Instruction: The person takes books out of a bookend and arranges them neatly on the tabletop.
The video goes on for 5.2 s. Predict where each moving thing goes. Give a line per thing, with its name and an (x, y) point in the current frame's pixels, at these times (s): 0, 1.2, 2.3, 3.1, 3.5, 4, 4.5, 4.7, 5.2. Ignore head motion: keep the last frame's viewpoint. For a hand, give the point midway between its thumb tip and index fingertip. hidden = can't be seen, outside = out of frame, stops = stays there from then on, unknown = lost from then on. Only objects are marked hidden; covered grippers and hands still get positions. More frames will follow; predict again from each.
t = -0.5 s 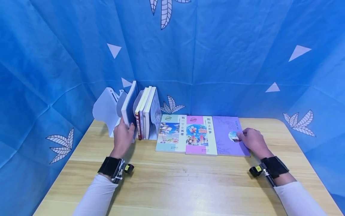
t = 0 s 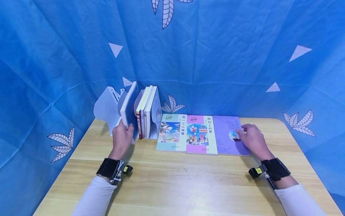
blue book with white border: (130, 110) (120, 127) (139, 146) (160, 148) (168, 150) (176, 153) (180, 157) stops
left hand: (125, 122) (111, 139) (127, 153) (147, 153) (154, 155) (161, 157) (164, 159) (164, 158) (166, 156)
right hand: (237, 129) (224, 134) (216, 140) (199, 152) (193, 157) (189, 155) (191, 157) (192, 157) (197, 156)

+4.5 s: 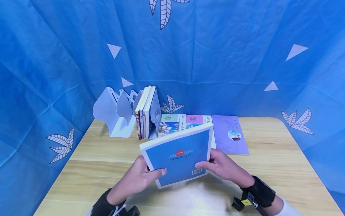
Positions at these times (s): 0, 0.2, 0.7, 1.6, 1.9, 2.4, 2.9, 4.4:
blue book with white border: (179, 156) (179, 157) (181, 155) (216, 135) (230, 129) (250, 123) (268, 118) (270, 131)
left hand: (163, 158) (163, 157) (165, 155) (143, 136) (132, 128) (131, 119) (133, 116) (133, 119)
right hand: (190, 156) (191, 156) (196, 155) (231, 137) (244, 132) (262, 129) (281, 122) (281, 128)

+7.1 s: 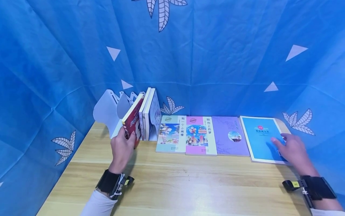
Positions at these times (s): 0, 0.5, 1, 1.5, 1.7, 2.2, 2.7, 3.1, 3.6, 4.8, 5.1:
red Diary of a Wimpy Kid book: (134, 120) (130, 125) (126, 131) (131, 136) (142, 139) (162, 147) (177, 156) (182, 161) (187, 168) (179, 169) (177, 169)
left hand: (127, 129) (120, 136) (115, 143) (121, 150) (131, 153) (150, 158) (161, 164) (166, 168) (169, 174) (151, 150) (140, 138)
right hand: (274, 136) (258, 134) (247, 137) (237, 140) (233, 141) (223, 145) (212, 151) (201, 156) (192, 165) (184, 164) (181, 165)

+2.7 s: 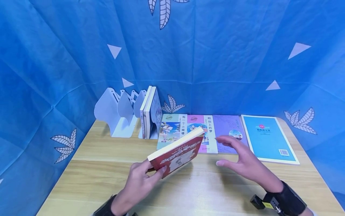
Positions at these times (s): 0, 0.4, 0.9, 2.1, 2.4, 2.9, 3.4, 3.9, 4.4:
red Diary of a Wimpy Kid book: (178, 155) (183, 159) (188, 167) (180, 168) (177, 167) (173, 168) (171, 172) (169, 177) (167, 182)
left hand: (162, 163) (167, 167) (170, 173) (152, 149) (141, 136) (131, 123) (130, 120) (132, 120) (136, 119)
right hand: (213, 150) (202, 155) (193, 163) (185, 162) (181, 163) (176, 165) (173, 169) (176, 177) (174, 181)

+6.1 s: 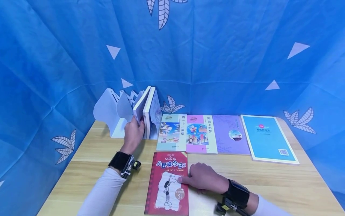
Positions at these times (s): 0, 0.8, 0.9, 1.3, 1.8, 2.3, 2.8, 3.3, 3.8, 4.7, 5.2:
Bambi book with red deer cover: (141, 109) (137, 113) (136, 113) (132, 120) (127, 129) (134, 139) (155, 147) (177, 160) (187, 167) (205, 162) (211, 172)
left hand: (137, 118) (130, 122) (129, 123) (124, 129) (116, 138) (122, 148) (144, 152) (163, 161) (173, 165) (162, 153) (156, 156)
right hand: (178, 181) (184, 163) (185, 161) (189, 158) (190, 156) (188, 155) (188, 154) (189, 156) (198, 163) (214, 159) (218, 166)

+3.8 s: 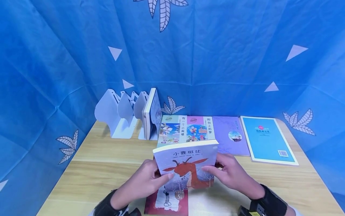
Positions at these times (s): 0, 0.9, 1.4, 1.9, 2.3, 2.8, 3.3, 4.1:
Bambi book with red deer cover: (187, 166) (205, 163) (211, 173) (213, 182) (209, 184) stops
left hand: (173, 165) (162, 153) (156, 156) (154, 157) (153, 157) (153, 158) (153, 157) (141, 143)
right hand: (198, 163) (213, 159) (217, 166) (218, 178) (214, 182) (217, 186) (220, 187) (221, 188)

